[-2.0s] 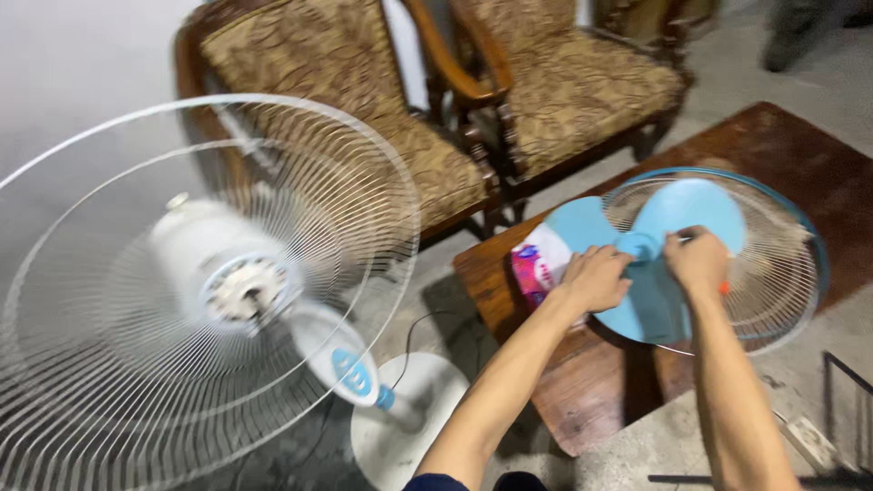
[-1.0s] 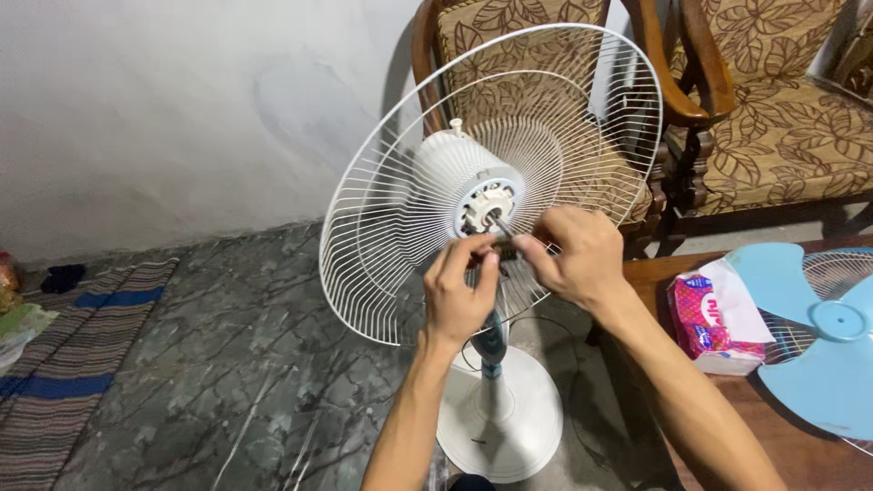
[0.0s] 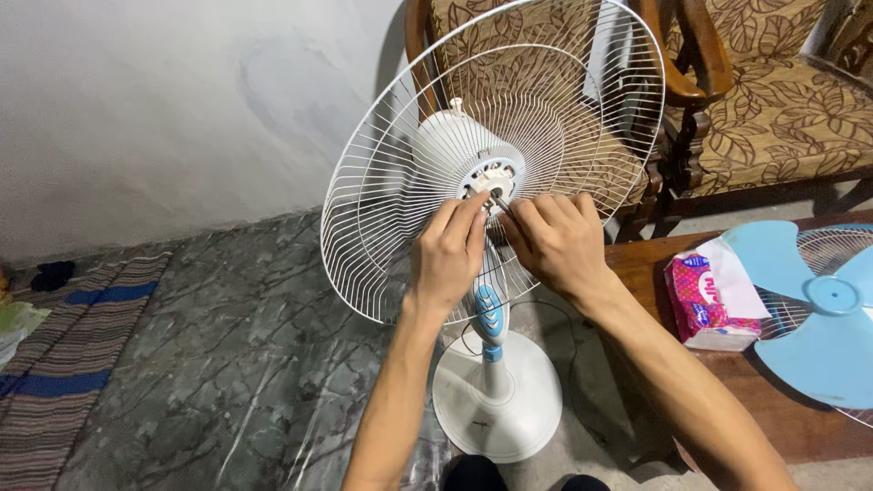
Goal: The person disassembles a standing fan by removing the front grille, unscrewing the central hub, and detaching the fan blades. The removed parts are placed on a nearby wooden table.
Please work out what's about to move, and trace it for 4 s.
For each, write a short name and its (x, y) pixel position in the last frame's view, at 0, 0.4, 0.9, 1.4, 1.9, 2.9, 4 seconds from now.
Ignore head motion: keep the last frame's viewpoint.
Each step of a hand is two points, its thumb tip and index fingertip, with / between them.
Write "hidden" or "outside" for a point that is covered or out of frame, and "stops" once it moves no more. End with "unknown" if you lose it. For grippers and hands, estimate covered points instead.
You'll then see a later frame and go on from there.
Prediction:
left hand: (480, 216)/(484, 194) (405, 203)/(374, 190) (342, 181)/(343, 155) (337, 177)/(340, 153) (377, 287)/(360, 263) (396, 286)/(404, 271) (396, 286)/(406, 272)
right hand: (502, 220)/(517, 209) (615, 138)/(652, 118) (661, 125)/(642, 126) (632, 150)/(639, 137) (472, 214)/(512, 168) (471, 208)/(505, 169) (461, 205)/(503, 179)

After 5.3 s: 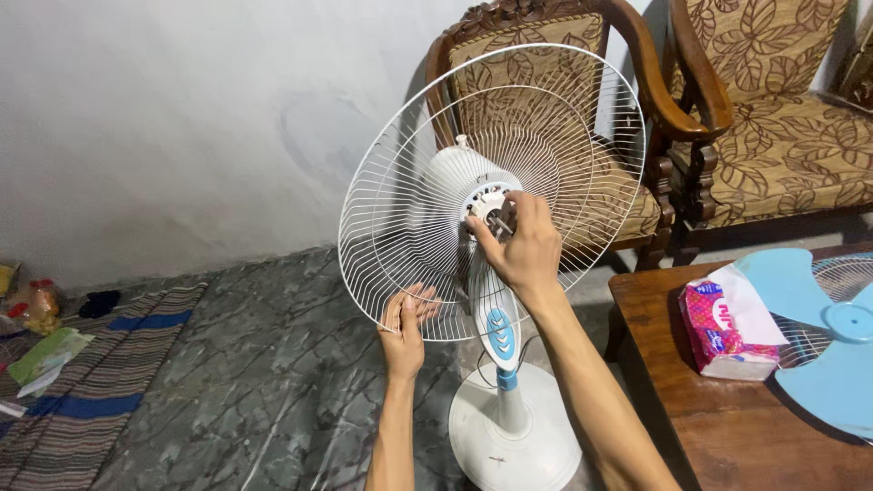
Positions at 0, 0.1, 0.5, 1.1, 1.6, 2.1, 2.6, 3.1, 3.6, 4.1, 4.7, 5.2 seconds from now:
left hand: (409, 299)/(419, 285) (411, 298)/(414, 279) (395, 171)/(359, 126) (410, 106)/(420, 71) (405, 106)/(422, 69) (448, 109)/(442, 56) (455, 73)/(464, 40) (450, 71)/(460, 42) stops
right hand: (473, 220)/(509, 200) (472, 218)/(510, 198) (473, 216)/(510, 193) (485, 228)/(494, 190) (477, 222)/(506, 193) (473, 230)/(511, 195) (477, 228)/(496, 188) (474, 221)/(499, 191) stops

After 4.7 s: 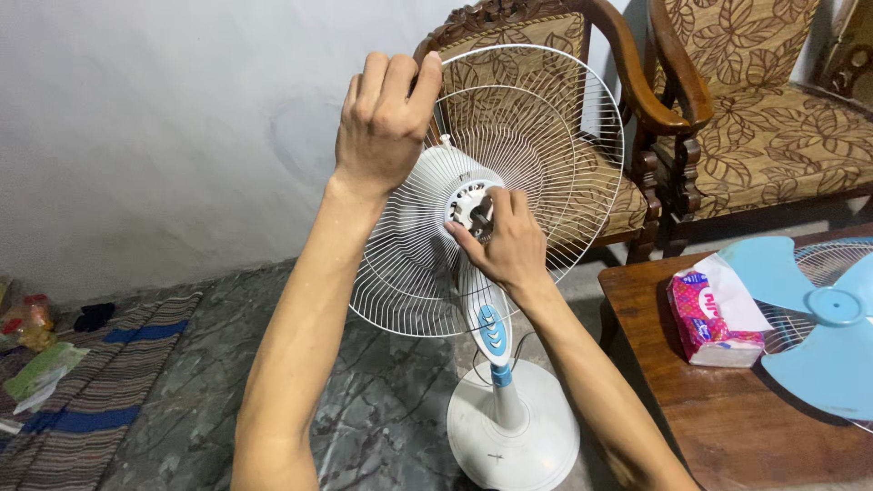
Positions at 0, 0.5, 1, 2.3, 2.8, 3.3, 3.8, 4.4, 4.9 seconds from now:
white standing fan with rear wire grille: (472, 213) (467, 211) (467, 212) (473, 213) (474, 213) (470, 216) (475, 214) (469, 208) (448, 208)
left hand: (421, 81)/(430, 51) (418, 79)/(428, 48) (417, 81)/(428, 50) (391, 120)/(381, 124) (389, 118)/(382, 123) (388, 122)/(381, 117) (456, 220)/(472, 183) (440, 211)/(436, 168) (389, 150)/(387, 114)
right hand: (454, 228)/(488, 195) (457, 231)/(484, 191) (459, 229)/(479, 189) (471, 234)/(480, 198) (462, 232)/(491, 195) (453, 230)/(491, 196) (474, 238)/(485, 186) (460, 233)/(489, 189) (463, 239)/(475, 198)

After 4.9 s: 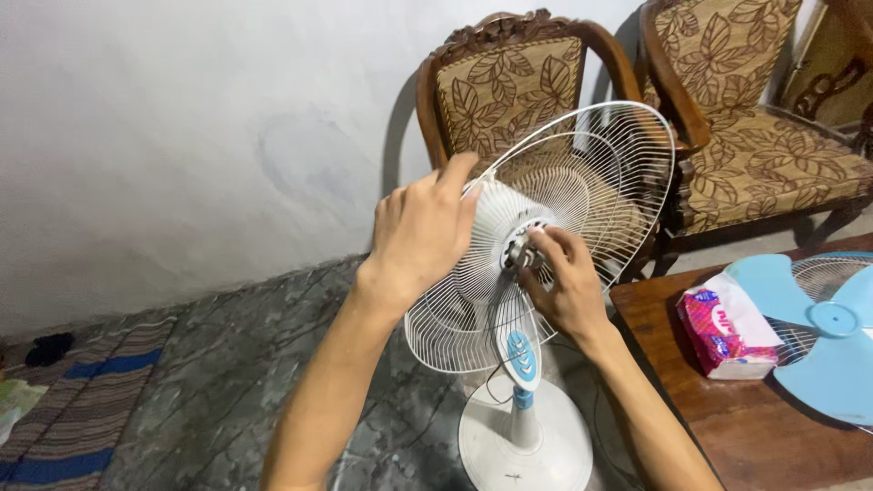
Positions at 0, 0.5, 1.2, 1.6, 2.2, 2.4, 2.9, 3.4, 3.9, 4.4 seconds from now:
white standing fan with rear wire grille: (521, 245) (526, 248) (537, 243) stops
white plastic grille lock nut: (527, 248) (527, 251) (538, 247) (538, 248) (543, 242) (539, 246) (548, 247) (541, 248) (552, 241) (544, 242)
left hand: (476, 191)/(472, 154) (520, 223)/(524, 188) (533, 284)/(525, 249) (528, 274)/(522, 249) (529, 286)/(522, 266) (531, 293)/(521, 271) (534, 282)/(524, 254) (537, 291)/(527, 266) (537, 296)/(529, 277) (532, 288)/(517, 246)
right hand: (520, 272)/(537, 232) (524, 274)/(546, 231) (537, 284)/(555, 231) (540, 275)/(541, 240) (560, 271)/(566, 224) (556, 273)/(555, 231) (573, 266)/(567, 230) (592, 257)/(569, 242) (593, 258)/(557, 236) (581, 261)/(560, 231)

